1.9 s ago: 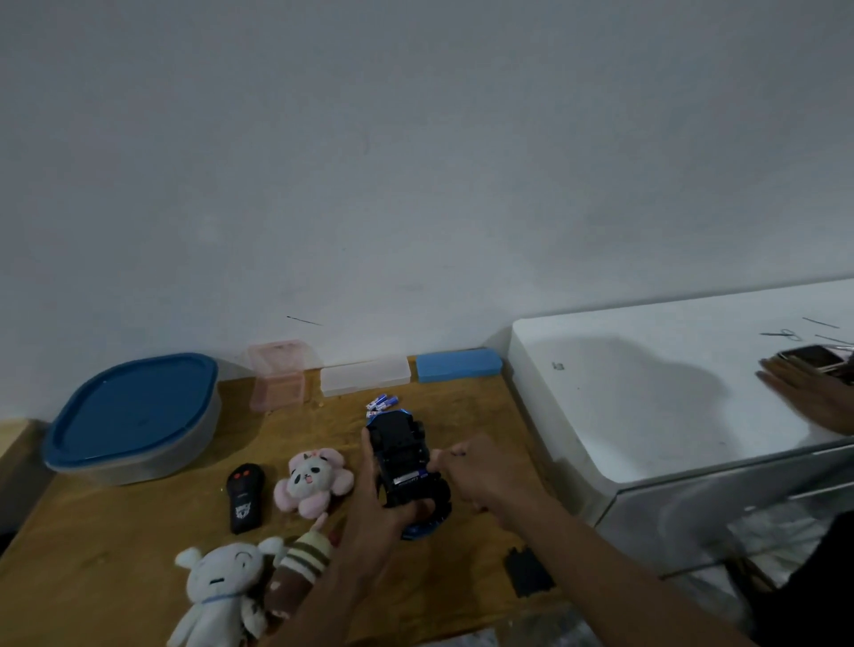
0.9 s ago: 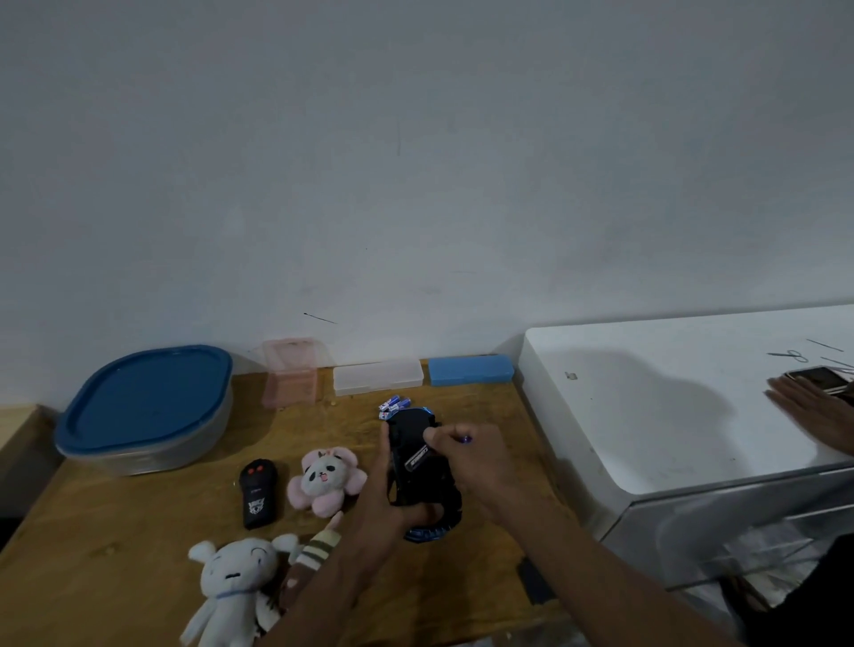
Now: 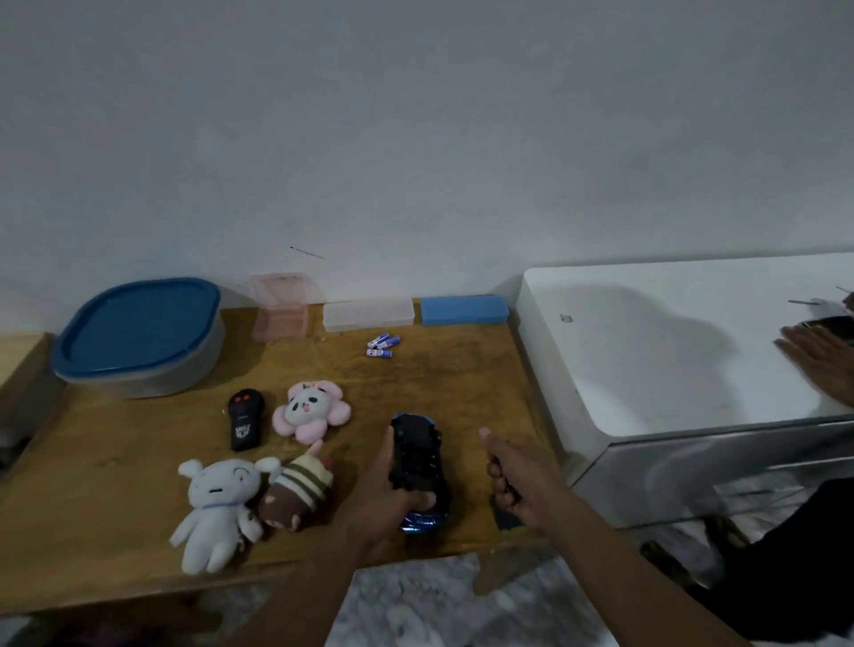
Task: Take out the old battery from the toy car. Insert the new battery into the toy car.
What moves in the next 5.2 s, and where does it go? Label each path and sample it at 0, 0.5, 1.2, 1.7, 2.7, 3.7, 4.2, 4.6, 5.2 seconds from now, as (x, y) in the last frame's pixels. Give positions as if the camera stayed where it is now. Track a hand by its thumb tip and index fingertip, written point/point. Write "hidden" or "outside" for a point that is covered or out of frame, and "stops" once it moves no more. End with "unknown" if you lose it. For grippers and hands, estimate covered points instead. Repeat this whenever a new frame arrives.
black and blue toy car: (418, 471) (415, 466) (413, 468) (405, 491) stops
dark blue old batteries: hidden hidden (522, 449) (536, 392) (509, 324) (509, 326) (506, 329) (506, 327) (489, 315)
left hand: (435, 511)/(409, 427) (441, 502)/(427, 432) (410, 454)/(395, 436) (452, 368)/(432, 350) (469, 310)/(454, 285) (438, 332)/(446, 312) (464, 301)/(464, 296) (464, 307)/(455, 309) (464, 277)/(463, 284)
right hand: (479, 430)/(495, 456) (500, 453)/(523, 466) (497, 444)/(506, 431) (516, 386)/(520, 391) (494, 319)/(503, 313) (492, 317)/(504, 315) (491, 320)/(503, 320) (492, 317)/(502, 316) (467, 302)/(467, 295)

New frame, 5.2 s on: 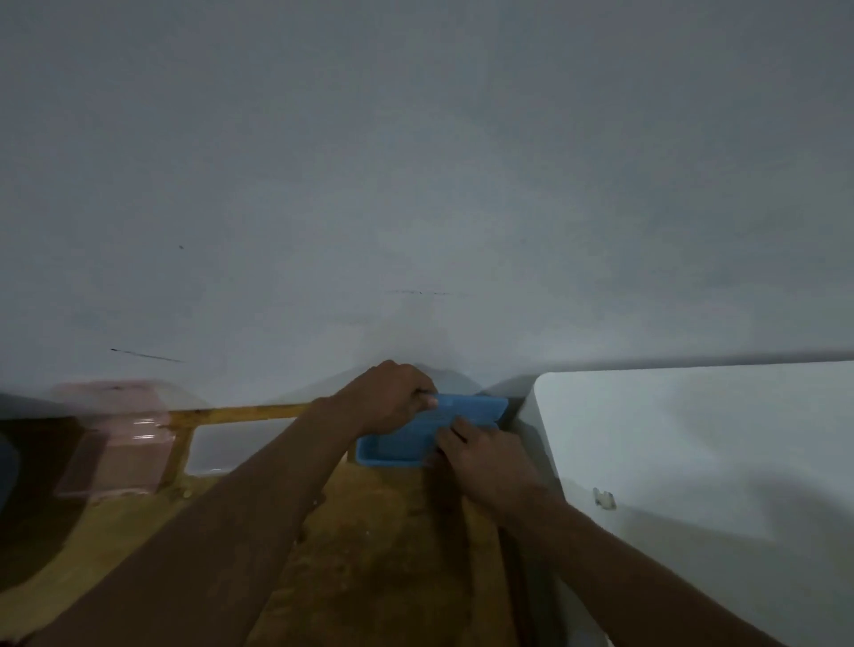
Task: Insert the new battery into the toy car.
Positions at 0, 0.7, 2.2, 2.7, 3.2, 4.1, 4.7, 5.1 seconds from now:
black and blue toy car: outside outside outside outside outside outside (260, 544) (269, 520)
dark blue old batteries: (472, 461) (439, 441) hidden hidden hidden hidden hidden hidden
left hand: (434, 396)/(433, 398) (432, 393)/(435, 390) (395, 470)/(402, 431) (377, 529)/(368, 479) outside outside outside/(117, 569) (186, 633)/(148, 516)
right hand: (434, 450)/(437, 426) (465, 437)/(467, 405) (476, 492)/(482, 458) (434, 546)/(442, 507) outside outside (248, 561)/(249, 537) (266, 553)/(250, 490)

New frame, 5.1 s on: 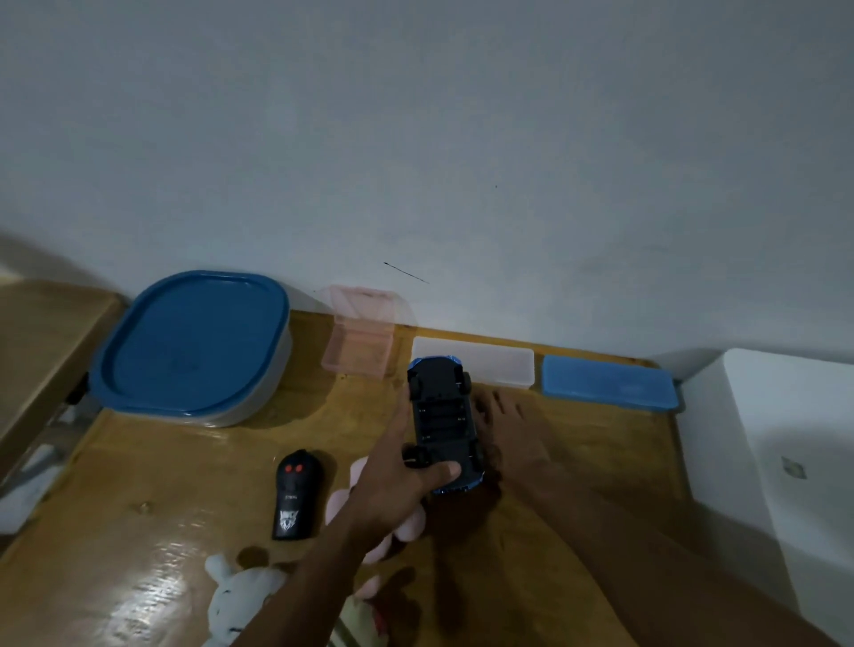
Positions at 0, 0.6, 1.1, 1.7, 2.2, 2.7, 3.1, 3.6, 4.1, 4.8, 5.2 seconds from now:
black and blue toy car: (444, 423) (432, 428) (421, 454) (441, 459) (448, 456) (459, 450) (474, 488) (483, 553) (510, 546) (485, 536) (479, 525)
blue and white AA battery: hidden hidden hidden hidden hidden (519, 443) (530, 551) (527, 645) (555, 635) (485, 609) (463, 588)
blue and white AA battery: hidden hidden hidden hidden hidden (530, 463) (552, 569) outside hidden hidden hidden
blue and white AA battery: hidden hidden hidden hidden hidden (531, 477) (548, 590) outside outside outside (543, 644)
left hand: (450, 468)/(421, 384) (447, 469)/(413, 385) (436, 505)/(400, 406) (461, 508)/(418, 415) (469, 500)/(429, 410) (469, 519)/(432, 417) (457, 607)/(440, 475) outside/(447, 588) outside/(477, 570) outside/(448, 561) outside/(441, 539)
right hand: (473, 439)/(462, 390) (470, 441)/(474, 411) (477, 436)/(481, 429) (501, 399)/(495, 400) (503, 412)/(502, 407) (528, 417)/(512, 440) (524, 526)/(528, 545) (549, 633)/(530, 617) (588, 637)/(610, 640) (510, 610)/(531, 620) (481, 593)/(504, 610)

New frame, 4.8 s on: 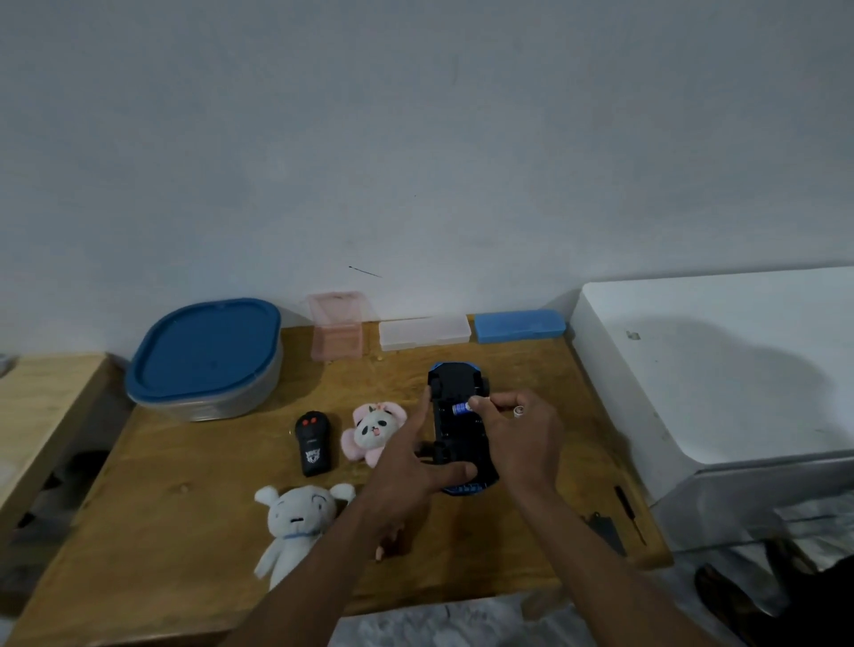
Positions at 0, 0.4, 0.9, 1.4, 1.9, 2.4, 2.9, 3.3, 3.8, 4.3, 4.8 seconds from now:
black and blue toy car: (462, 427) (452, 420) (451, 416) (447, 424) (446, 414) (454, 414) (457, 424) (457, 426) (455, 427) (449, 423) (438, 415)
blue and white AA battery: (464, 407) (449, 403) (448, 400) (443, 408) (443, 397) (453, 398) (455, 408) hidden hidden hidden hidden
blue and white AA battery: hidden hidden hidden hidden (496, 412) (491, 402) (477, 408) hidden hidden hidden hidden
blue and white AA battery: (518, 411) (499, 409) (487, 410) (484, 414) (504, 418) (513, 400) (511, 387) (460, 416) (453, 428) (449, 423) (444, 398)
left hand: (471, 469)/(437, 384) (463, 465)/(430, 374) (467, 465)/(427, 374) (458, 467)/(425, 385) (456, 451)/(425, 376) (461, 453)/(429, 373) (464, 460)/(435, 381) (464, 464)/(434, 385) (462, 464)/(431, 389) (457, 461)/(428, 388) (452, 448)/(414, 376)
right hand: (476, 394)/(490, 399) (459, 395)/(475, 403) (461, 390)/(470, 395) (453, 398)/(462, 409) (487, 396)/(474, 388) (493, 381)/(481, 382) (485, 383)/(482, 376) (453, 411)/(434, 402) (458, 440)/(438, 419) (453, 431)/(443, 419) (435, 392)/(435, 397)

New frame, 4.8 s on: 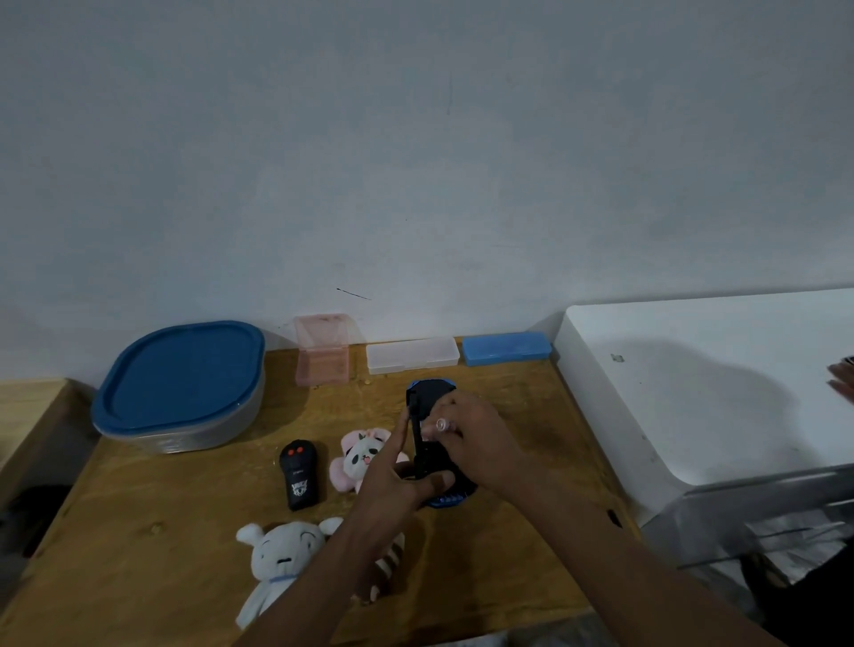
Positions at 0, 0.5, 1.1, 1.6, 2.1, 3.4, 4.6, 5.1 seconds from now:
black and blue toy car: (436, 443) (424, 438) (421, 438) (411, 442) (425, 443) (538, 524) (540, 538) (535, 540)
blue and white AA battery: hidden (420, 419) (418, 421) (412, 424) (424, 428) (534, 508) (536, 520) (532, 524)
blue and white AA battery: hidden (423, 431) (415, 434) (410, 436) (423, 439) (537, 521) (538, 534) (534, 537)
blue and white AA battery: (442, 426) (458, 413) (429, 436) (413, 445) (421, 451) (539, 533) (541, 548) (536, 550)
left hand: (453, 478)/(410, 402) (436, 472)/(397, 397) (436, 476)/(395, 400) (427, 482)/(392, 406) (430, 489)/(397, 404) (557, 575)/(506, 484) (562, 587)/(503, 497) (556, 591)/(501, 499)
right hand: (434, 419)/(432, 424) (450, 388)/(437, 392) (432, 416)/(444, 421) (427, 427)/(432, 441) (433, 442)/(443, 446) (591, 528)/(588, 530) (593, 570)/(599, 541) (613, 556)/(612, 545)

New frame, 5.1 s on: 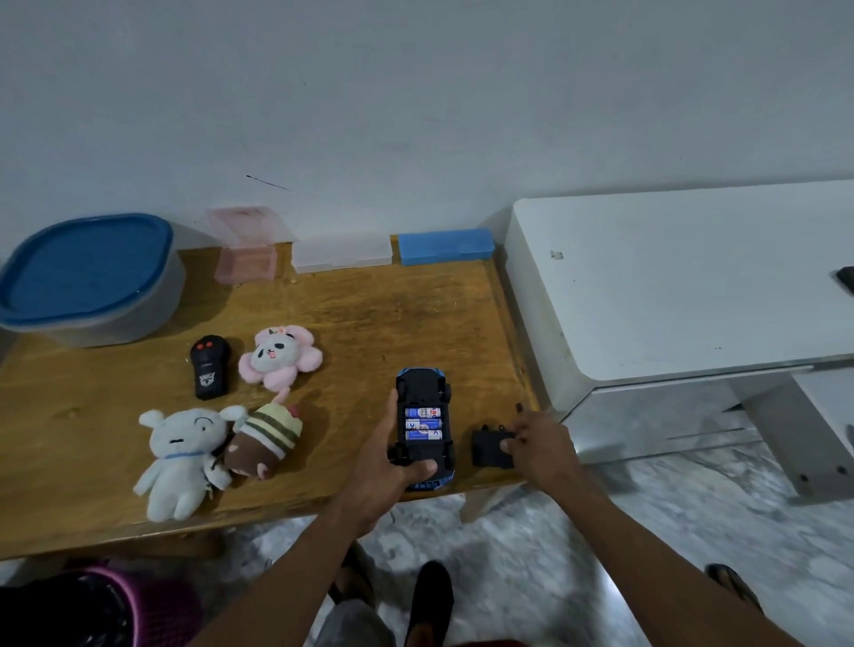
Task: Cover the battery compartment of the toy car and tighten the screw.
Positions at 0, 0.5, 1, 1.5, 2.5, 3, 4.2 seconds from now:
black and blue toy car: (423, 427) (403, 414) (367, 432) (390, 414) (434, 388) (414, 400) (423, 439)
black battery cover: (492, 447) (461, 395) (364, 415) (390, 407) (432, 385) (411, 395) (422, 430)
blue and white AA battery: (423, 412) (402, 399) hidden hidden hidden hidden hidden
blue and white AA battery: (423, 424) (402, 410) hidden hidden hidden hidden hidden
blue and white AA battery: (423, 435) (401, 422) (367, 440) hidden hidden hidden hidden
left hand: (434, 470)/(397, 390) (412, 457)/(378, 373) (368, 476)/(350, 383) (395, 458)/(366, 364) (438, 438)/(409, 346) (414, 450)/(389, 355) (434, 477)/(408, 384)
right hand: (507, 442)/(508, 433) (483, 391)/(482, 387) (392, 401)/(389, 399) (413, 391)/(411, 388) (434, 375)/(452, 368) (430, 382)/(441, 374) (445, 415)/(458, 408)

